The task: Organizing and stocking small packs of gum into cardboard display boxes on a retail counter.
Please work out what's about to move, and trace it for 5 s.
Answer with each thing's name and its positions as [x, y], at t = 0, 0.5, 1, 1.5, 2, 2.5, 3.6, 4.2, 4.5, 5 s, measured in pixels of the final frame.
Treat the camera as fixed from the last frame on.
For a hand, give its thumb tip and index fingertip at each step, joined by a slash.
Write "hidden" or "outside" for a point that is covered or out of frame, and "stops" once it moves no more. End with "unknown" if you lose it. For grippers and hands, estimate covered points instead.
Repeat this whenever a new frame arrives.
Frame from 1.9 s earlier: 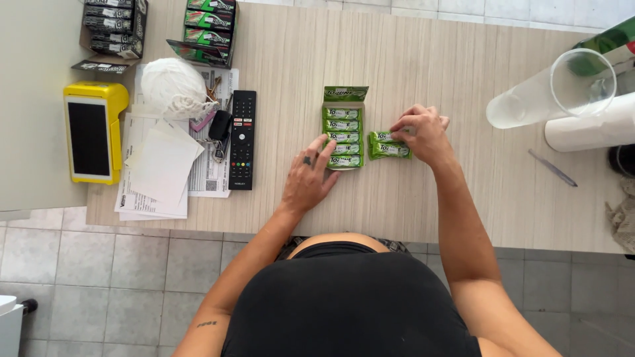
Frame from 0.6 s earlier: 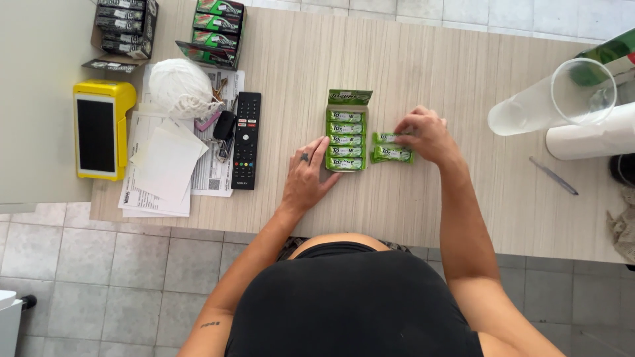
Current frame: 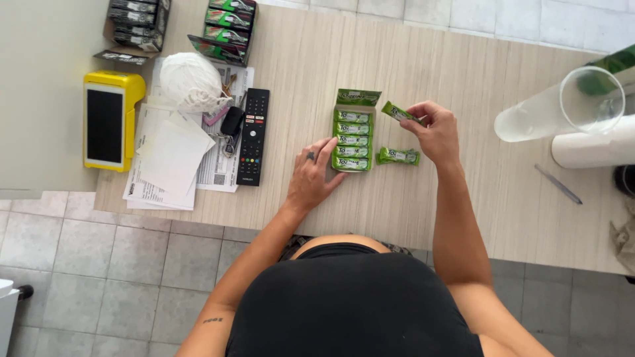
green gum pack: [401, 114] [354, 110] stops
green gum pack: [399, 156] hidden hidden hidden [400, 151] [354, 158] stops
green gum pack: hidden hidden hidden hidden hidden [411, 153] hidden [406, 149] [365, 131] [355, 125]
left hand: [344, 173]/[336, 138] [345, 172]/[337, 140] [344, 171]/[337, 141] [344, 172]/[337, 141] [346, 169]/[342, 148] [346, 169]/[342, 147] [342, 167]/[350, 165] [342, 168]/[351, 154] [342, 167]/[347, 152] [348, 172]/[340, 144]
right hand: [397, 123]/[405, 114] [363, 111]/[366, 108] [359, 113]/[362, 111] [358, 109]/[360, 111] [401, 161]/[403, 146] [358, 168]/[359, 153] [365, 142]/[367, 139] [404, 153]/[408, 147] [370, 129]/[370, 124] [380, 133]/[384, 124]

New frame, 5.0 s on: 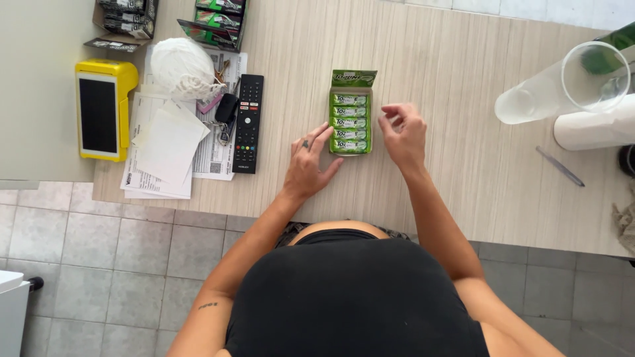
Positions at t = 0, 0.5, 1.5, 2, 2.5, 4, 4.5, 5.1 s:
green gum display box: [351, 119] [338, 112] outside outside outside [175, 2] stops
black Mentos display box: [126, 18] [126, 18] [126, 18] [126, 18] [126, 18] [123, 8] outside [324, 95]
left hand: [343, 159]/[335, 130] [317, 150]/[313, 120] outside [124, 2]/outside [145, 17]/outside [105, 83]/[104, 76] [161, 118]/[167, 111] [298, 144]/[305, 128]
right hand: [375, 119]/[380, 109] [338, 149]/[365, 91] outside outside outside [112, 5]/outside outside [314, 99]/[356, 79]

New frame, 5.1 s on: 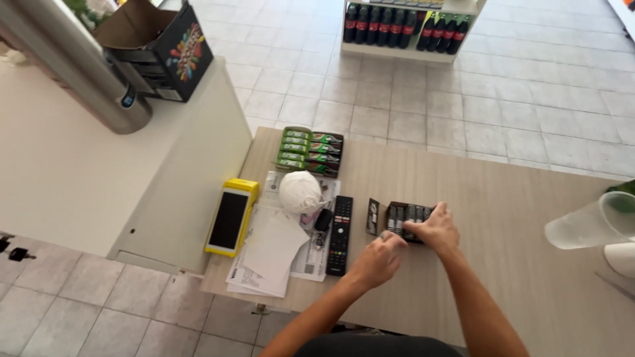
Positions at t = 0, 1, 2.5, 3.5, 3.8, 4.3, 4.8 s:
black Mentos display box: [407, 220] [417, 250] [408, 247] stops
black Mentos roll: hidden [426, 245] [446, 218] stops
black Mentos roll: hidden hidden [437, 252] [448, 226] stops
black Mentos roll: hidden hidden hidden hidden hidden [443, 255] [447, 235]
left hand: [398, 258]/[403, 246] [413, 250]/[428, 224] [427, 259]/[428, 240] [409, 271]/[410, 253] [410, 269]/[411, 255] [426, 273]/[426, 249] [398, 273]/[412, 261]
right hand: [404, 223]/[435, 210] [436, 257]/[440, 235] [446, 258]/[445, 245] [449, 232]/[453, 214] [446, 229]/[446, 218] [446, 258]/[445, 246] [454, 240]/[457, 233]

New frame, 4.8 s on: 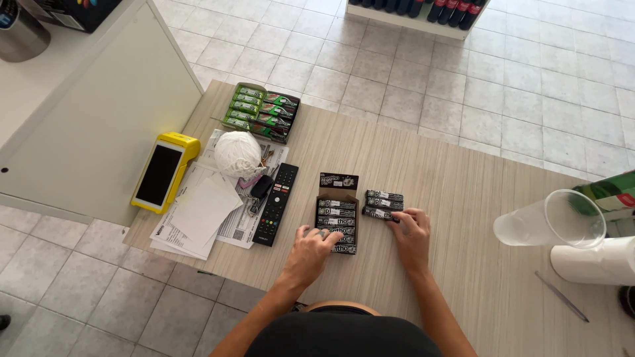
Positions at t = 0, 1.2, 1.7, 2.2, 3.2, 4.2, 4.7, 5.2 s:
black Mentos roll: hidden hidden [338, 205] [369, 225] [384, 235] [382, 231] stops
black Mentos roll: hidden hidden hidden hidden [339, 212] [361, 229] [387, 196] [390, 195]
black Mentos roll: hidden hidden hidden hidden hidden hidden [338, 222] [368, 221]
left hand: [323, 247]/[340, 236] [335, 208]/[338, 195] [339, 213]/[339, 204] [366, 232]/[365, 224] [342, 223]/[343, 208] [355, 234]/[356, 221] [333, 235]/[339, 219] [348, 230]/[352, 219]
right hand: [389, 220]/[393, 213] [390, 229]/[396, 220] [388, 231]/[395, 222] [368, 232]/[375, 217] [392, 242]/[394, 231] [363, 233]/[363, 220] [392, 201]/[394, 191] [370, 228]/[372, 210]

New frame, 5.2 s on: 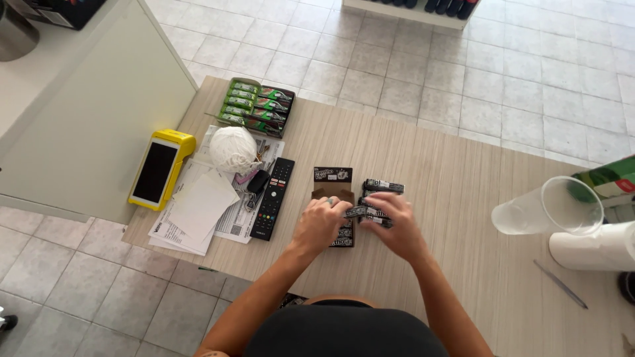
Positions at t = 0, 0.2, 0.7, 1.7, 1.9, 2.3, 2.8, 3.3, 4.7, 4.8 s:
black Mentos roll: [363, 211] [363, 218] [384, 198] stops
black Mentos roll: hidden hidden [335, 222] [364, 213] [367, 217] [379, 206] stops
black Mentos roll: hidden hidden [335, 231] [335, 231] [335, 231] [335, 231] [334, 226] [361, 223] hidden hidden
black Mentos roll: [336, 241] [336, 241] [336, 241] [336, 241] [336, 241] [336, 241] [336, 241] [336, 241] [348, 226] [347, 228]
left hand: [344, 221]/[347, 210] [351, 225]/[354, 211] [328, 231]/[332, 216] [345, 222]/[349, 210] [356, 225]/[357, 206] [327, 240]/[334, 215] [327, 228]/[341, 204] [343, 225]/[356, 209] [337, 232]/[344, 222] [336, 234]/[341, 222]
right hand: [365, 218]/[367, 200] [364, 224]/[362, 212] [393, 205]/[395, 194] [368, 218]/[372, 201] [368, 224]/[367, 211] [389, 216]/[392, 205] [387, 211]/[386, 209] [358, 227]/[356, 215] [353, 232]/[356, 215] [351, 232]/[352, 217]

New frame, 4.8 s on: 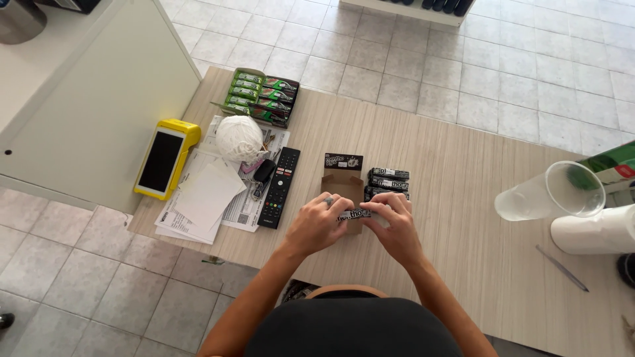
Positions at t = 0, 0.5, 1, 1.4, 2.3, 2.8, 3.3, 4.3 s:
black Mentos roll: [384, 192] [384, 192] [384, 192] [384, 192] [384, 192] [384, 192] [384, 197] [340, 208]
black Mentos roll: hidden [382, 206] [382, 206] [383, 207] [385, 208] [340, 213] [340, 218] [340, 218]
black Mentos roll: [355, 214] [352, 216] [353, 222] [343, 229] stops
left hand: [344, 220]/[350, 209] [336, 222]/[338, 211] [334, 238]/[337, 212] [337, 239]/[335, 227] [335, 230]/[334, 227] [337, 230]/[335, 227] stops
right hand: [359, 218]/[361, 204] [365, 222]/[367, 211] [363, 228]/[366, 219] [352, 232]/[352, 227] [387, 217]/[388, 206] [342, 220]/[338, 208] [363, 203]/[359, 198] [342, 215]/[338, 204]

